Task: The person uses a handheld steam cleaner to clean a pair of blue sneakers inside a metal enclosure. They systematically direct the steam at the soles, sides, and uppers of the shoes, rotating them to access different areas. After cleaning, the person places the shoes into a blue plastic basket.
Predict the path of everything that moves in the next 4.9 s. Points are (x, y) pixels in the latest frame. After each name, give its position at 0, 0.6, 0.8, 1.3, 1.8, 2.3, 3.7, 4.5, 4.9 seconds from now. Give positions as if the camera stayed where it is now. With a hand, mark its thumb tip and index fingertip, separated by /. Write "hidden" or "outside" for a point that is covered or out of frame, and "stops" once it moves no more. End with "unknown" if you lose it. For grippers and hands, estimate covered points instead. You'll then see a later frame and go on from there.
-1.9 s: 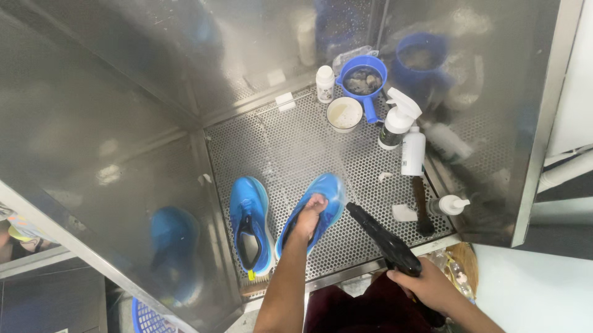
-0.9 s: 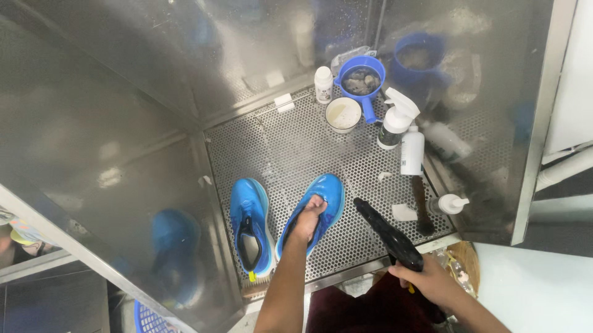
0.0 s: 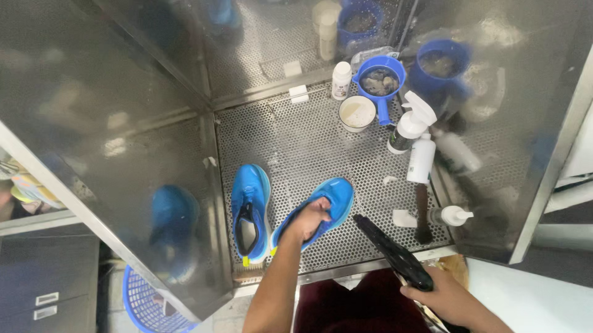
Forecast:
black spray gun: (402, 261) (426, 265) (423, 270) (409, 274) (402, 271) (402, 272) (402, 272) (418, 278) (411, 281)
blue sneaker with yellow heel tab: (317, 213) (319, 198) (321, 200) (322, 202) (323, 201) (325, 200) (324, 201) (324, 201) (319, 203)
left hand: (330, 220)/(332, 210) (340, 203)/(333, 196) (340, 200)/(333, 199) (341, 199)/(333, 200) (339, 198)/(339, 199) (342, 199)/(347, 190) (341, 199)/(344, 193) (339, 199)/(332, 198) (334, 204)/(335, 201)
right hand: (402, 289)/(409, 281) (426, 294)/(439, 294) (425, 299)/(432, 294) (406, 299)/(419, 302) (400, 298)/(414, 302) (399, 299)/(406, 297) (400, 300)/(408, 301) (414, 309)/(420, 306) (406, 312)/(411, 306)

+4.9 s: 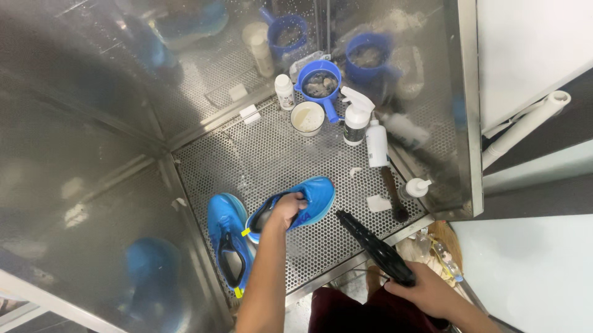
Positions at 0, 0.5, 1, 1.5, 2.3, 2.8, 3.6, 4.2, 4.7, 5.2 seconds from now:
black spray gun: (385, 256) (383, 243) (376, 240) (372, 245) stops
left hand: (307, 205)/(307, 202) (312, 190)/(309, 191) (309, 190)/(306, 192) (309, 190)/(307, 192) (307, 191)/(306, 191) stops
right hand: (387, 287)/(392, 280) (385, 270)/(395, 265) (377, 268)/(389, 267) (374, 273)/(385, 272) (373, 273)/(379, 271) stops

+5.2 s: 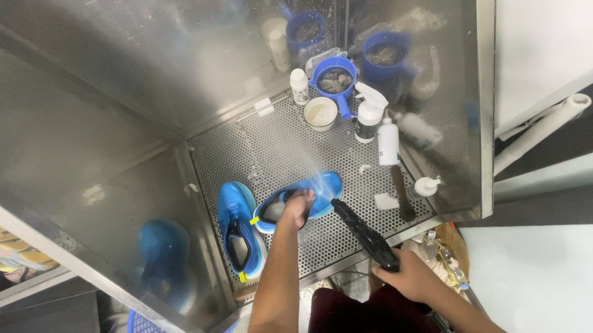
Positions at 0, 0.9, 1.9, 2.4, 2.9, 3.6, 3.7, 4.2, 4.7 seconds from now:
black spray gun: (374, 243) (396, 255) (385, 241) (379, 241) stops
left hand: (312, 193)/(311, 189) (318, 203)/(312, 193) (318, 192)/(311, 187) stops
right hand: (375, 270)/(383, 272) (396, 286)/(404, 286) (382, 266)/(394, 268) (379, 268)/(391, 268) stops

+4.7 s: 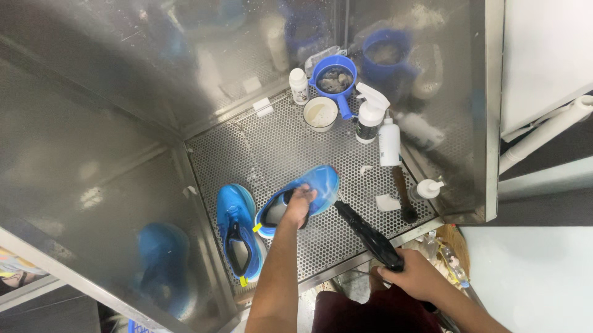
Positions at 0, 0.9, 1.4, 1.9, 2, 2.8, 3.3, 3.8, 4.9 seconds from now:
black spray gun: (377, 243) (376, 243) (376, 239) (373, 239) (376, 237) (420, 241) (394, 208) (352, 176) (328, 186)
blue sneaker with yellow heel tab: (297, 199) (299, 200) (300, 198) (300, 198) (299, 197) (303, 194) (297, 206) (285, 214) (284, 215)
blue sneaker with yellow heel tab: (239, 233) (239, 233) (239, 233) (239, 233) (239, 233) (239, 233) (239, 233) (239, 233) (223, 226)
left hand: (314, 191)/(310, 185) (315, 192)/(315, 188) (313, 189)/(315, 187) (315, 188)/(314, 187) (312, 190)/(312, 185) (301, 209)/(296, 201) (284, 215)/(299, 207) (267, 221)/(274, 217) (242, 245)/(238, 242)
right hand: (379, 271)/(389, 271) (379, 270)/(386, 268) (378, 267)/(385, 264) (375, 267)/(384, 267) (376, 265)/(384, 263) (418, 267)/(424, 264) (393, 230)/(398, 226) (348, 191)/(361, 183) (302, 255)/(311, 234)

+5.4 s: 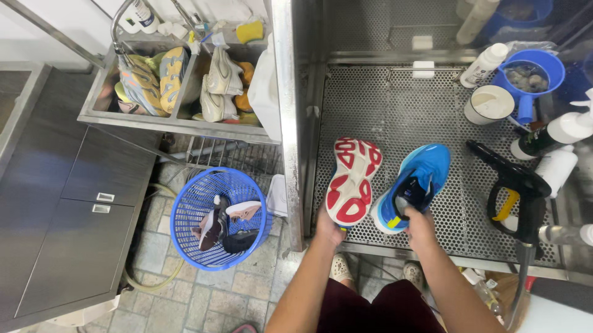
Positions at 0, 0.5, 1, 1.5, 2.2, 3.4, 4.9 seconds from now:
blue sneaker with yellow heel tab: (414, 187) (444, 185) (427, 251) (325, 321) (218, 266) (203, 64) (224, 40)
blue sneaker with yellow heel tab: (352, 182) (362, 184) (369, 237) (277, 322) (177, 259) (239, 85) (251, 74)
left hand: (329, 192)/(343, 186) (341, 196)/(356, 188) (366, 272)/(353, 273) outside (204, 287)/(168, 291) (224, 80)/(231, 81) (241, 77)/(231, 49)
right hand: (405, 208)/(407, 198) (438, 222)/(477, 191) (428, 297)/(458, 254) outside/(348, 302) (221, 293)/(247, 249) (238, 191)/(247, 170) (246, 193)/(257, 183)

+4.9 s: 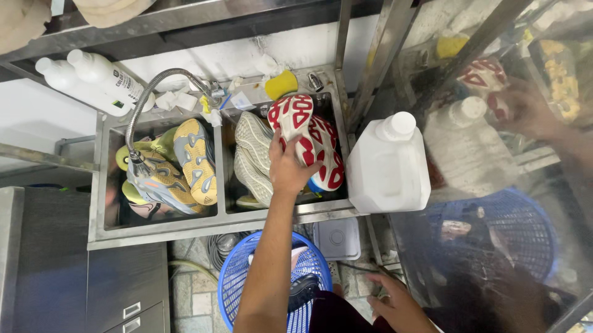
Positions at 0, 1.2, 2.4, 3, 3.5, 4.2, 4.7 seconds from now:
blue sneaker with yellow heel tab: (295, 131) (314, 135) (323, 198) (328, 223) (316, 281) outside outside
blue sneaker with yellow heel tab: (325, 157) (332, 171) (278, 204) (285, 208) (270, 263) outside outside
left hand: (320, 166)/(300, 137) (294, 148)/(313, 146) (286, 234)/(264, 221) (310, 254)/(291, 224) (300, 314)/(280, 285) outside outside
right hand: (369, 299)/(367, 277) (384, 319)/(385, 294) (345, 239)/(337, 224) (355, 264)/(341, 253) (331, 289)/(321, 272) outside/(324, 319) (340, 332)/(340, 322)

